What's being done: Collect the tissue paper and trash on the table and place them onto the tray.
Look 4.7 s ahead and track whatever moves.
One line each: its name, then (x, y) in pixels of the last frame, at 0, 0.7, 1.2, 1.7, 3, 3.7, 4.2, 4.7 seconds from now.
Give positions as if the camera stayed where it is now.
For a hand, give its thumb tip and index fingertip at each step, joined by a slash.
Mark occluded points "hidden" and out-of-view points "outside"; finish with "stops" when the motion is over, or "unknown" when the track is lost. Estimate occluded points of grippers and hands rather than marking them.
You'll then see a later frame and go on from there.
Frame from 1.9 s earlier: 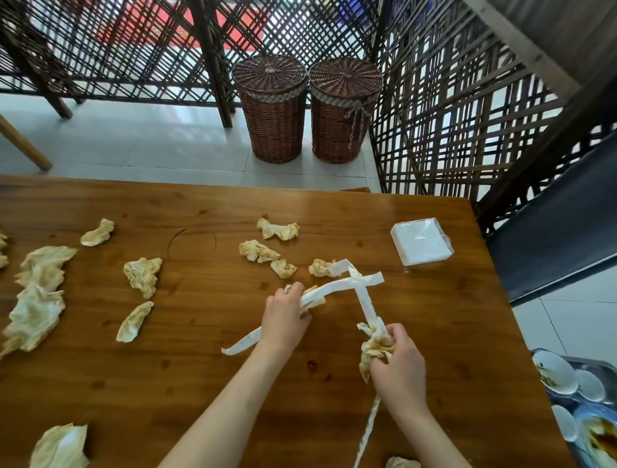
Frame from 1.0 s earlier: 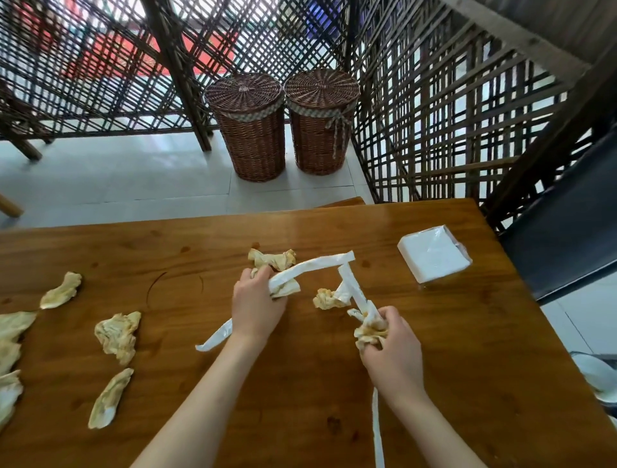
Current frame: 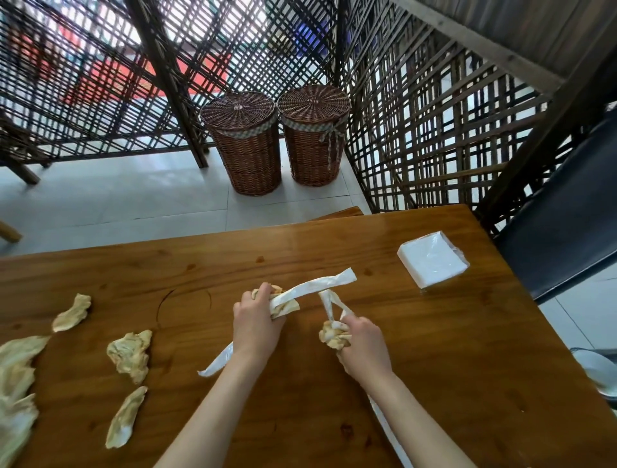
bunch of stained tissues with white wrapper: (280, 301) (369, 339) (598, 411) outside outside outside outside outside
bunch of stained tissues with long plastic strip: (335, 332) (499, 359) outside outside outside outside outside outside
left hand: (281, 309)/(274, 291) (374, 355)/(363, 329) (606, 427)/(585, 398) outside outside outside outside outside
right hand: (338, 337)/(334, 319) (490, 371)/(506, 362) outside outside outside outside outside outside

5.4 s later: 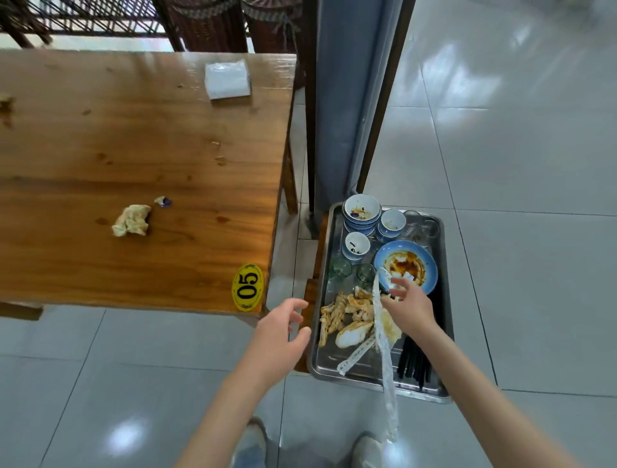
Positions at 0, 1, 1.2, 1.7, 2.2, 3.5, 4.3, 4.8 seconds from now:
crumpled brownish tissue wad: (132, 220) (132, 220) (132, 220) (132, 220) (132, 220) (103, 200) outside outside
left hand: (308, 324)/(310, 300) (107, 219)/(75, 170) (73, 209)/(41, 163) outside outside outside outside outside
right hand: (381, 295)/(391, 276) (231, 246)/(266, 198) (189, 237)/(226, 191) (162, 202)/(177, 187) (163, 201)/(169, 199) (109, 200)/(109, 188) outside outside

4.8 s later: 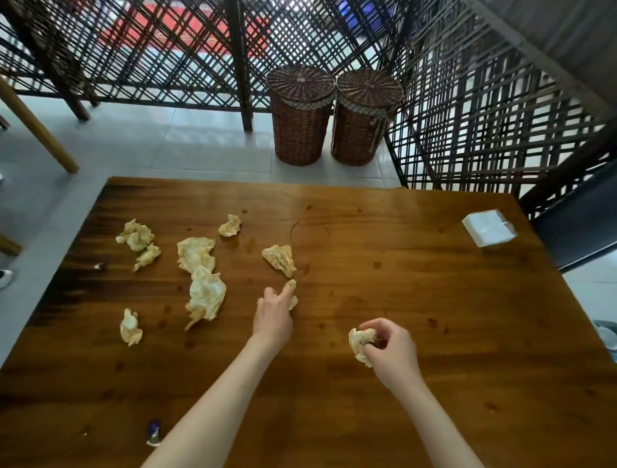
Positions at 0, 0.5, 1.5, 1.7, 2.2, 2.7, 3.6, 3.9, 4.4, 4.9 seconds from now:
crumpled brownish tissue wad: (362, 344) (365, 334) (352, 317) (318, 315) (264, 285) (219, 240) (197, 251) (186, 255) (199, 234) (208, 244)
pale stained tissue wad: (290, 302) (297, 294) (278, 278) (225, 287) (201, 301) (170, 298) (183, 292) (165, 293) (160, 241) (166, 241)
large pale stained tissue: (205, 295) (205, 295) (205, 295) (201, 278) (194, 287) hidden hidden hidden hidden hidden
left hand: (276, 310)/(291, 281) (288, 296)/(290, 280) (275, 286)/(265, 272) (226, 299)/(208, 277) (187, 315)/(183, 272) (163, 314)/(168, 278) (182, 306)/(172, 273) (164, 303)/(151, 277) (169, 250)/(150, 226) (167, 251)/(154, 226)
right hand: (360, 342)/(357, 327) (364, 333)/(360, 320) (352, 318)/(352, 300) (317, 316)/(315, 304) (266, 285)/(267, 275) (222, 241)/(221, 241) (196, 260)/(192, 255) (192, 261)/(188, 259) (201, 240)/(206, 229) (209, 250)/(218, 234)

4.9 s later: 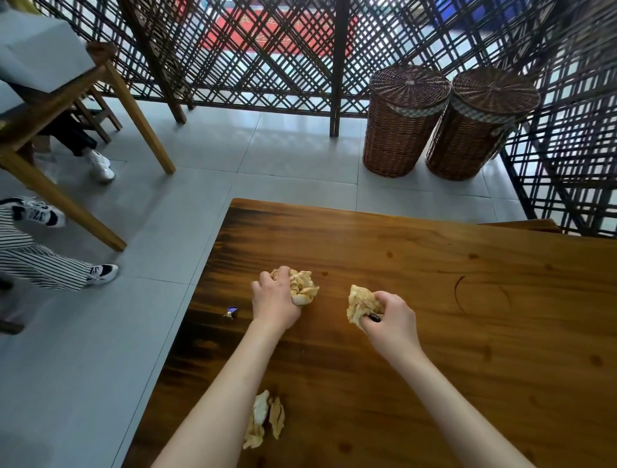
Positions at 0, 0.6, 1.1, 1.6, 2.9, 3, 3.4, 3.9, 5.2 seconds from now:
crumpled brownish tissue wad: (362, 305) (293, 396) (258, 444) outside outside outside outside (312, 453) outside
pale stained tissue wad: (301, 287) (243, 341) (203, 393) outside (227, 385) (235, 367) (255, 326) (254, 314) outside
left hand: (300, 299)/(286, 265) (253, 358)/(232, 322) (218, 409)/(190, 372) outside/(181, 452) (235, 403)/(216, 362) (241, 385)/(223, 344) (256, 344)/(244, 308) (251, 329)/(242, 298) outside
right hand: (364, 312)/(370, 290) (299, 409)/(298, 376) (266, 446)/(259, 419) outside outside outside outside/(311, 466) (314, 462)/(318, 458) unknown

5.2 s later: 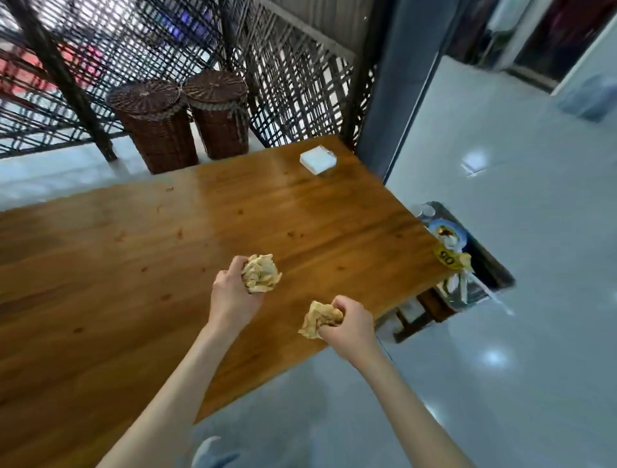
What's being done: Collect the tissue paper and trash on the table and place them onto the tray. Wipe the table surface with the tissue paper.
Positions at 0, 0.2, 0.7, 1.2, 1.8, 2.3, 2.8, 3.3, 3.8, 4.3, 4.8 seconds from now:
crumpled brownish tissue wad: (319, 318) (392, 309) (507, 248) (563, 221) (530, 240) (496, 261) (487, 268) (483, 279) stops
pale stained tissue wad: (260, 273) (323, 273) (431, 239) (490, 222) (486, 249) (468, 281) (458, 292) (457, 293) stops
left hand: (265, 286)/(253, 260) (332, 284)/(323, 259) (448, 244)/(439, 222) (511, 224)/(505, 206) (507, 246)/(496, 238) (485, 278)/(472, 268) (465, 293)/(451, 271) (462, 295)/(455, 286) (464, 299)/(455, 287) (501, 263)/(477, 240) (539, 240)/(507, 219)
right hand: (321, 327)/(332, 324) (387, 317)/(401, 315) (500, 261)/(516, 256) (556, 234)/(568, 229) (528, 247)/(533, 245) (494, 267)/(496, 263) (484, 274)/(485, 269) (483, 285)/(474, 270) (485, 283)/(481, 274) (514, 257)/(502, 233) (550, 240)/(533, 208)

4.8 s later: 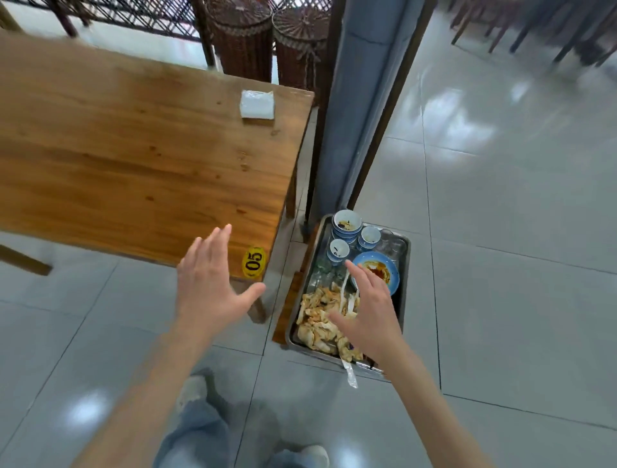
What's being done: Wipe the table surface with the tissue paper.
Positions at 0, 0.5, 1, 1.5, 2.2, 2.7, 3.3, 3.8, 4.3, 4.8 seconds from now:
left hand: (266, 280)/(230, 221) (96, 214)/(63, 155) (84, 152)/(72, 109) (130, 112)/(129, 85) (148, 114)/(148, 90) (145, 112)/(146, 90) (141, 118)/(141, 95) (140, 114)/(140, 92) (139, 119)/(138, 97) (136, 123)/(135, 101)
right hand: (325, 307)/(346, 257) (194, 236)/(227, 196) (158, 177)/(190, 148) (216, 123)/(242, 109) (235, 111)/(258, 91) (233, 122)/(254, 110) (237, 109)/(250, 110) stops

